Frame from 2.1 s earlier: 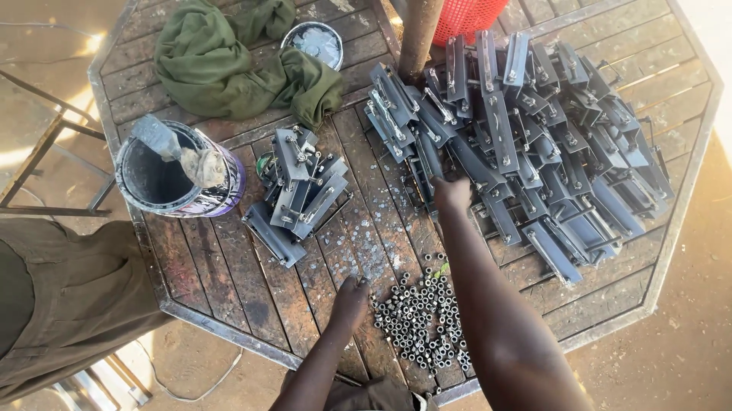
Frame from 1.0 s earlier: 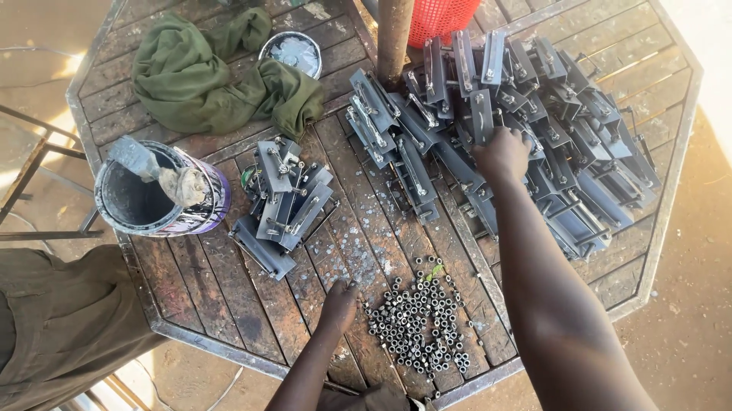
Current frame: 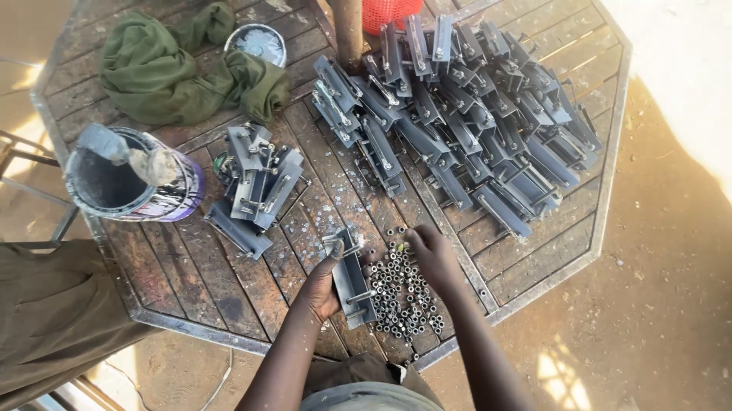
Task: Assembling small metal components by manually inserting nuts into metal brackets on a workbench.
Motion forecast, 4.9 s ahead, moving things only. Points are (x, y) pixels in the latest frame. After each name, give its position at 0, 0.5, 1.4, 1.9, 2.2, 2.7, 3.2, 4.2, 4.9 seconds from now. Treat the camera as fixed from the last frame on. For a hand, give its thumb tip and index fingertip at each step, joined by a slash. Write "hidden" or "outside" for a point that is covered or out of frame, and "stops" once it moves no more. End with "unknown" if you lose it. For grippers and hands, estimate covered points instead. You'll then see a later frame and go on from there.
grey metal angle bracket with bolts: (351, 277) (346, 294) (355, 303) (347, 297) (344, 303) (340, 289) (353, 295) (353, 309) (349, 294)
small steel hex nut: hidden hidden hidden (420, 287) (419, 314) (382, 331) (380, 338) (359, 355) (349, 360)
left hand: (346, 244)/(366, 251) (332, 258)/(347, 265) (349, 268)/(359, 279) (321, 269)/(351, 277) (321, 265)/(347, 277) (313, 247)/(341, 264) (353, 248)/(357, 272) (354, 266)/(358, 279) (343, 251)/(349, 263)
right hand: (406, 231)/(405, 239) (406, 284)/(405, 269) (415, 286)/(419, 275) (424, 291)/(419, 286) (419, 316)/(414, 304) (375, 342)/(388, 332) (375, 345)/(385, 341) (354, 359)/(369, 366) (350, 371)/(351, 360)

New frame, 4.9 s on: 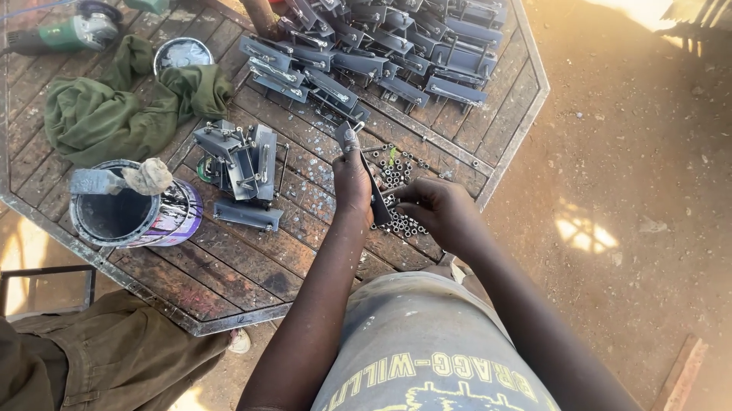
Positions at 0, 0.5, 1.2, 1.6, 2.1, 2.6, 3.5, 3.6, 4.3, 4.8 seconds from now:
grey metal angle bracket with bolts: (369, 180) (370, 184) (375, 190) (387, 186) (380, 175) (376, 174) (385, 184) stops
small steel hex nut: (395, 202) (396, 205) (400, 208) (412, 203) (424, 185) (422, 178) (430, 187) (431, 188) (426, 191) (425, 191)
left hand: (347, 133)/(357, 157) (345, 134)/(360, 157) (349, 139)/(364, 160) (371, 138)/(378, 153) (350, 140)/(367, 148) (344, 148)/(378, 153) (354, 150)/(386, 156) (357, 153)/(389, 158) stops
right hand: (400, 209)/(396, 201) (394, 213)/(393, 183) (394, 214)/(403, 206) (413, 212)/(411, 202) (437, 197)/(432, 176) (436, 189)/(438, 170) (430, 193)/(432, 183) (431, 193)/(433, 184) (426, 193)/(426, 188) (426, 196)/(430, 191)

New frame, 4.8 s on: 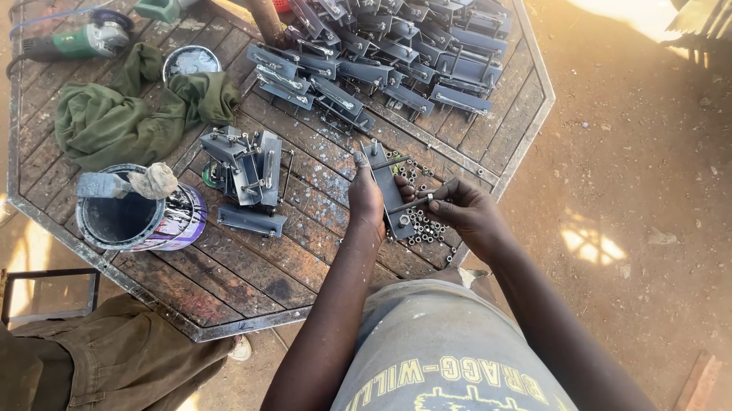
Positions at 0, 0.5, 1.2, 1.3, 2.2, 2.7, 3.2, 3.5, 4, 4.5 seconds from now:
grey metal angle bracket with bolts: (389, 191) (392, 193) (390, 193) (391, 194) (395, 201) (395, 205) (396, 203) (397, 202) (402, 203) (370, 217)
small steel hex nut: (430, 198) (434, 204) (430, 202) (433, 205) (434, 217) (432, 225) (433, 222) (434, 221) (436, 226) (405, 231)
left hand: (360, 159)/(397, 167) (366, 159)/(395, 172) (363, 161)/(398, 174) (368, 165)/(402, 173) (377, 167)/(406, 180) (382, 176)/(404, 187) (379, 169)/(403, 183) (381, 168)/(404, 181) (388, 164)/(415, 182) (352, 190)/(373, 198)
right hand: (431, 203)/(435, 198) (431, 194)/(427, 208) (426, 207)/(427, 200) (435, 193)/(433, 214) (460, 208)/(459, 190) (440, 188)/(438, 181) (434, 181)/(439, 176) (431, 182)/(439, 174) (426, 176)/(430, 170) (418, 232)/(424, 218)

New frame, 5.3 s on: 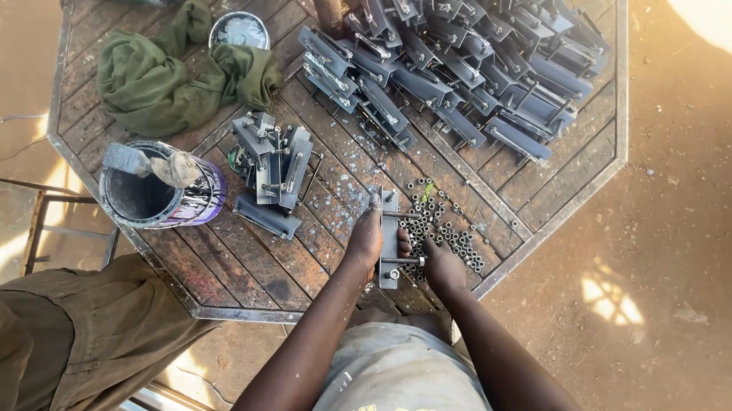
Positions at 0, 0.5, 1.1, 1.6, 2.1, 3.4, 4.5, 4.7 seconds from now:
grey metal angle bracket with bolts: (389, 239) (394, 242) (386, 241) (390, 242) (409, 259) (408, 270) (410, 264) (403, 268)
small steel hex nut: (421, 261) (426, 265) (419, 266) (422, 266) (439, 290) (437, 307) (437, 298) (433, 301)
small steel hex nut: hidden hidden hidden (426, 232) (448, 242) (453, 258) (452, 258) (443, 253)
left hand: (377, 201)/(393, 218) (383, 205)/(399, 220) (378, 201)/(390, 218) (377, 202)/(393, 221) (400, 211)/(422, 235) (411, 226)/(424, 257) (412, 223)/(424, 249) (400, 219)/(423, 246)
right hand: (429, 258)/(425, 252) (432, 259)/(438, 250) (413, 253)/(423, 247) (423, 238)/(425, 226) (447, 245)/(447, 232) (460, 246)/(442, 268) (455, 247)/(446, 249) (438, 263)/(445, 250)

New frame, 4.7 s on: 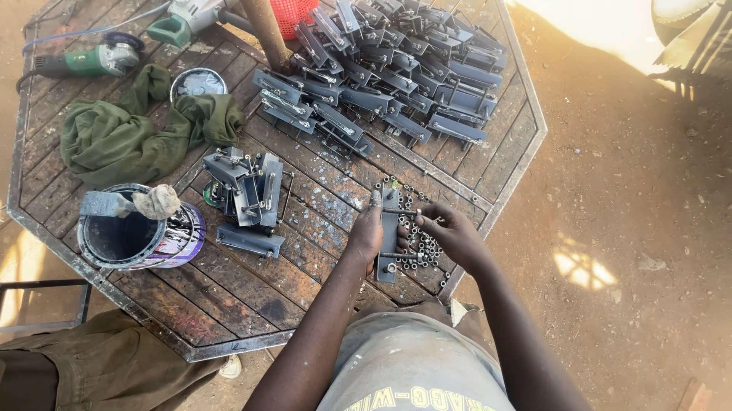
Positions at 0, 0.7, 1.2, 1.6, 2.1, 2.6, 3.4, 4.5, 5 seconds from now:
grey metal angle bracket with bolts: (388, 235) (394, 242) (393, 238) (391, 237) (393, 242) (392, 240) (395, 235) (387, 220) (286, 252)
small steel hex nut: hidden hidden hidden (427, 203) (421, 191) (414, 197) (418, 193) (402, 182) hidden
left hand: (375, 192)/(401, 213) (390, 204)/(407, 225) (387, 199)/(400, 220) (380, 196)/(398, 214) (387, 200)/(403, 221) (396, 202)/(402, 219) (403, 194)/(406, 219) (384, 199)/(382, 207) (311, 219)/(295, 206)
right hand: (417, 221)/(420, 213) (425, 211)/(421, 235) (455, 206)/(444, 210) (442, 212)/(445, 197) (419, 198)/(424, 189) (416, 202)/(418, 193) (422, 193)/(429, 202) (398, 178)/(408, 187) (388, 191)/(392, 192)

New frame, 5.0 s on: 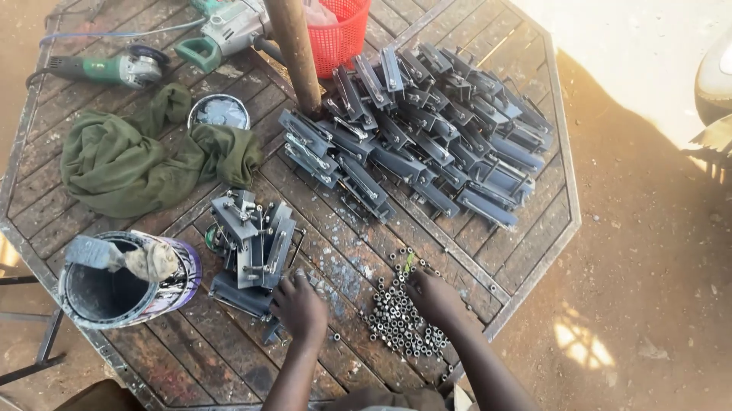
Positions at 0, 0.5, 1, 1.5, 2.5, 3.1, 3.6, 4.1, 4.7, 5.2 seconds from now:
grey metal angle bracket with bolts: (503, 183) (503, 183) (503, 183) (503, 183) (498, 181) (439, 233) (402, 249) (370, 275) (368, 281) (360, 290)
left hand: (315, 294)/(301, 276) (357, 221)/(350, 223) (349, 184)/(347, 189) (368, 209)/(366, 210) (435, 237)/(436, 245) (447, 211)/(453, 212) (436, 227)/(415, 228) (381, 245)/(370, 258) (382, 254)/(376, 264) (371, 267)/(360, 272)
right hand: (405, 285)/(408, 285) (367, 188)/(385, 183) (358, 183)/(367, 179) (464, 207)/(475, 195) (520, 187)/(517, 184) (459, 238)/(460, 230) (421, 252)/(415, 253) (415, 301)/(413, 289) (416, 308)/(410, 301) (420, 312)/(420, 303)

